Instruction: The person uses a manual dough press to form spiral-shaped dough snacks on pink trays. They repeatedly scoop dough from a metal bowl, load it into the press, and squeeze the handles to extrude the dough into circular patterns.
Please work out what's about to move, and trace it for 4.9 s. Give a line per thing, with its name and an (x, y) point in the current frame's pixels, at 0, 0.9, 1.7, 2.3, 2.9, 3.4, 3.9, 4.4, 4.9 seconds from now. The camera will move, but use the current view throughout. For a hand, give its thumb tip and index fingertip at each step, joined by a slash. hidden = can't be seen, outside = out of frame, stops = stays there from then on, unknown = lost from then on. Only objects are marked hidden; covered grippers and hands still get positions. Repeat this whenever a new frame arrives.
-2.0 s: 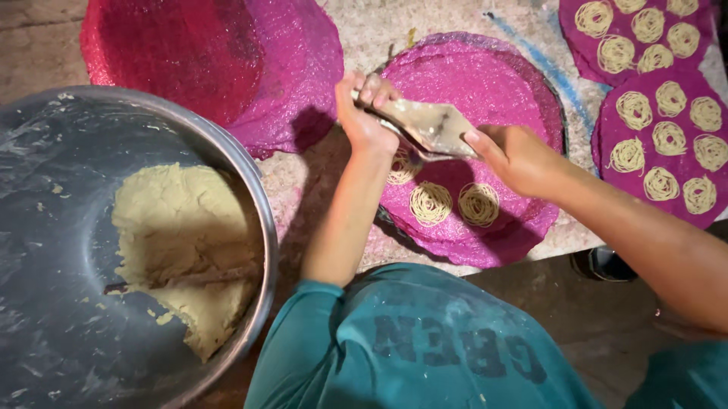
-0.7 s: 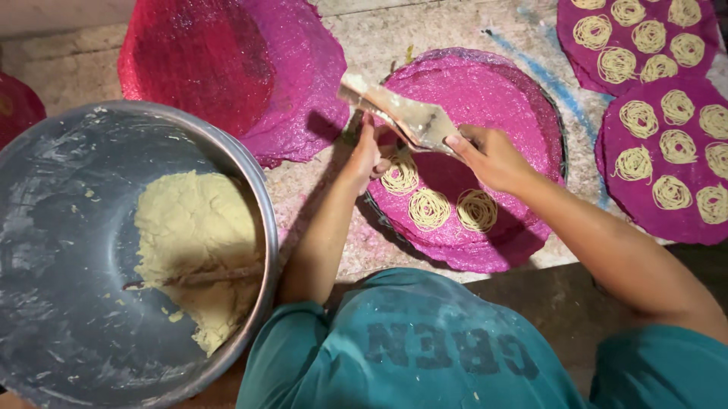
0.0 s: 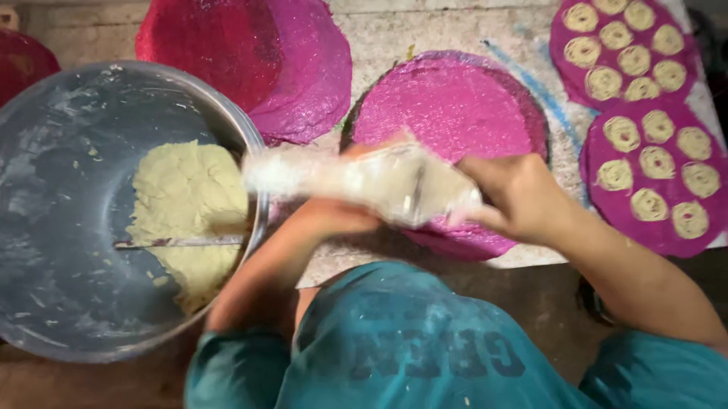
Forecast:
wooden dough press: (392, 184) (24, 245) (2, 193) (35, 187) (16, 181) outside (50, 209) (37, 210) (15, 209)
long narrow dough knife: (182, 242) hidden hidden (129, 294) (151, 338) (126, 271) (81, 233) (101, 234) (67, 255)
scooped lump of dough: hidden hidden hidden hidden (101, 343) (28, 255) outside outside outside
left hand: (406, 204)/(414, 167) outside/(37, 260) (14, 221)/(34, 212) (46, 207)/(52, 201) (39, 210)/(35, 188) outside (69, 241)/(73, 196) (68, 231)/(48, 180) (49, 228)/(14, 172)
right hand: (458, 218)/(463, 180) (142, 260)/(134, 249) (153, 280)/(148, 258) (116, 309)/(117, 293) (154, 352)/(157, 349) (70, 297)/(90, 269) outside (10, 261)/(12, 243) outside

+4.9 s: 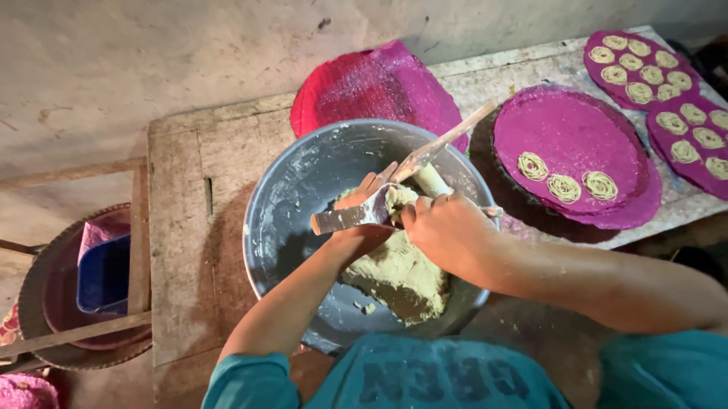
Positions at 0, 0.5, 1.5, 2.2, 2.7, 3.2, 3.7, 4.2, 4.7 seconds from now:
wooden dough press: (384, 200) (371, 191) (321, 167) (286, 154) (400, 227) (393, 234) (376, 217) (501, 162) outside
long narrow dough knife: (483, 211) (419, 199) (382, 176) (391, 190) (388, 209) stops
scooped lump of dough: (399, 200) (380, 200) (340, 169) hidden hidden hidden hidden hidden hidden
left hand: (403, 214)/(402, 166) (383, 197)/(366, 142) (342, 180)/(293, 135) (308, 167)/(306, 162) (379, 256)/(383, 234) (391, 262)/(398, 238) (376, 245)/(386, 232) (476, 208)/(483, 175) (516, 111)/(502, 107)
right hand: (426, 224)/(419, 208) (465, 213)/(446, 193) (397, 197)/(387, 183) (396, 206)/(395, 179) (487, 177)/(440, 184) (450, 232)/(446, 214) (413, 226)/(413, 181) (571, 243)/(530, 216) outside

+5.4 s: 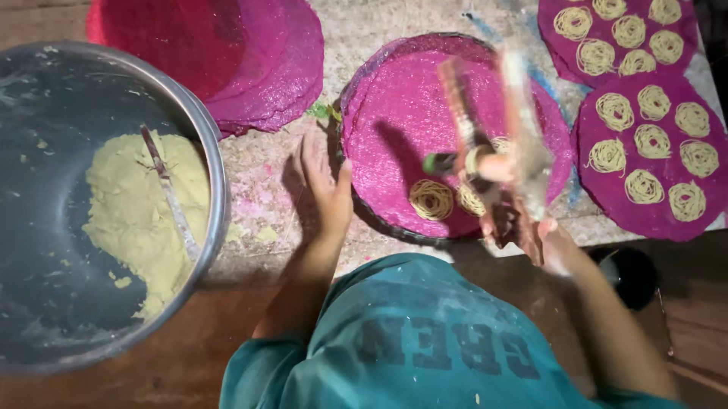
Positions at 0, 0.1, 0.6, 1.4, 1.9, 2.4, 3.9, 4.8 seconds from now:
wooden dough press: (500, 170) (441, 178) (524, 168) (465, 159) (409, 148) (396, 138) (444, 113) (382, 81)
round tray lined with pink mesh: (446, 136) (445, 132) (444, 131) (427, 119) stops
left hand: (354, 155)/(321, 126) (329, 124)/(364, 91) (396, 134)/(351, 86) (328, 100)/(352, 64) (315, 80)/(335, 85) (295, 74)/(320, 80) (363, 143)/(355, 108) (280, 21)/(312, 36)
right hand: (549, 221)/(489, 205) (510, 213)/(458, 225) (577, 203)/(541, 189) (520, 186)/(477, 201) (464, 170)/(459, 211) (446, 160)/(451, 200) (481, 140)/(467, 158) (425, 89)/(432, 121)

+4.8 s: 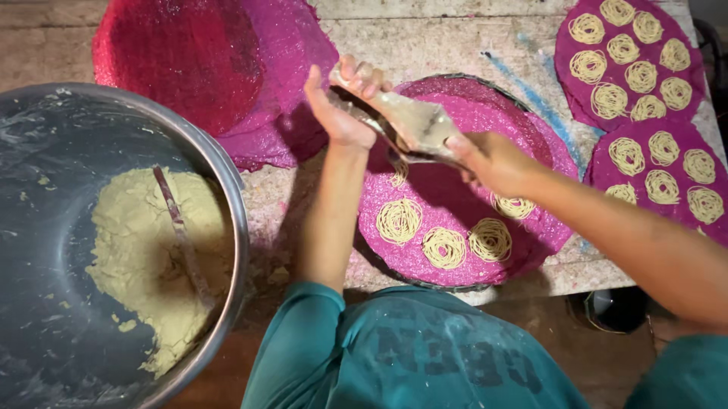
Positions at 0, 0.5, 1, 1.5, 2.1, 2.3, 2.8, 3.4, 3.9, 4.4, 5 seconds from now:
wooden dough press: (412, 127) (414, 121) (427, 120) (445, 111) (467, 159) (472, 164) (486, 159) (481, 161) (522, 147) (466, 259) (382, 288)
round tray lined with pink mesh: (464, 182) (464, 182) (464, 182) (467, 185) (456, 166) stops
left hand: (313, 68)/(344, 83) (320, 58)/(347, 73) (339, 67)/(374, 65) (373, 129)/(370, 112) (401, 84)/(409, 107) (405, 91)/(410, 113) (413, 87)/(418, 112) (424, 91)/(438, 109) (456, 183)/(444, 142) (512, 278)/(521, 261) (288, 281)/(302, 243)
right hand: (455, 138)/(457, 164) (458, 133)/(462, 165) (470, 134)/(469, 152) (479, 131)/(477, 157) (506, 175)/(507, 205) (508, 172)/(514, 205) (523, 168)/(526, 198) (519, 176)/(515, 206) (554, 177)/(538, 201) (562, 282)/(595, 227) (542, 332)/(533, 297)

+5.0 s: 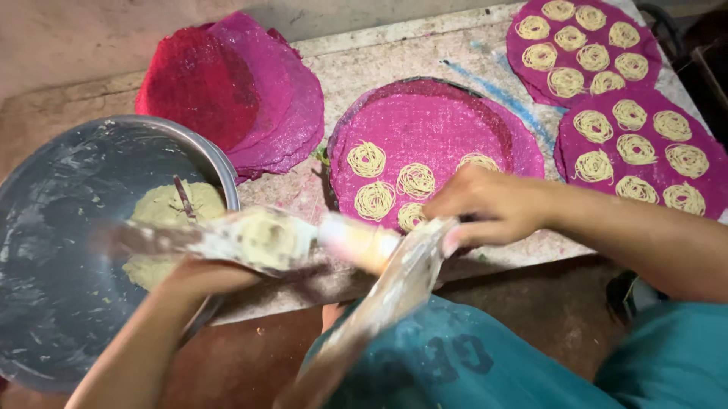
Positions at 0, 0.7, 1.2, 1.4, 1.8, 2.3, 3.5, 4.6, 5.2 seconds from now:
wooden dough press: (324, 250) (156, 261) outside outside outside (7, 253) (2, 251) outside outside
dough spiral: (416, 181) (407, 173) (348, 152) (142, 163) (242, 207) stops
left hand: (255, 260)/(271, 233) (189, 295)/(198, 281) (29, 272)/(30, 263) outside (4, 284)/(4, 271) (38, 274)/(33, 268) (34, 277)/(29, 273) (20, 278)/(14, 274) (28, 287)/(22, 282)
right hand: (440, 255)/(447, 237) (405, 178)/(410, 145) (343, 147)/(347, 152) (136, 161)/(130, 157) (281, 171)/(278, 170) (349, 175)/(352, 176) (366, 165)/(365, 157) (403, 189)/(408, 179) (372, 143)/(371, 137)

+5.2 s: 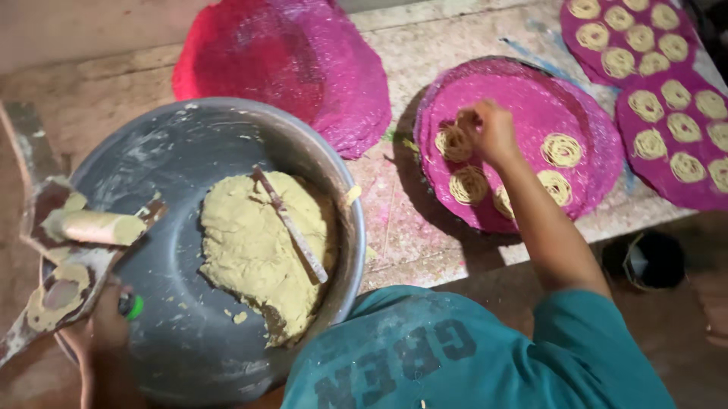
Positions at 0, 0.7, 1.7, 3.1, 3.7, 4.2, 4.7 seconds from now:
wooden dough press: (66, 261) (62, 260) (73, 284) (94, 284) (71, 284) (51, 306) (51, 307)
left hand: (111, 281)/(101, 276) (115, 277)/(96, 263) (145, 299)/(145, 292) (133, 299)/(86, 291) (90, 267)/(46, 266) (77, 295)/(24, 285) (92, 305)/(52, 287)
right hand: (462, 121)/(461, 115) (326, 167)/(320, 156) (315, 226)/(312, 217) (298, 223)/(300, 222) (288, 234)/(289, 235) (226, 274)/(201, 223) (160, 232)/(143, 198)

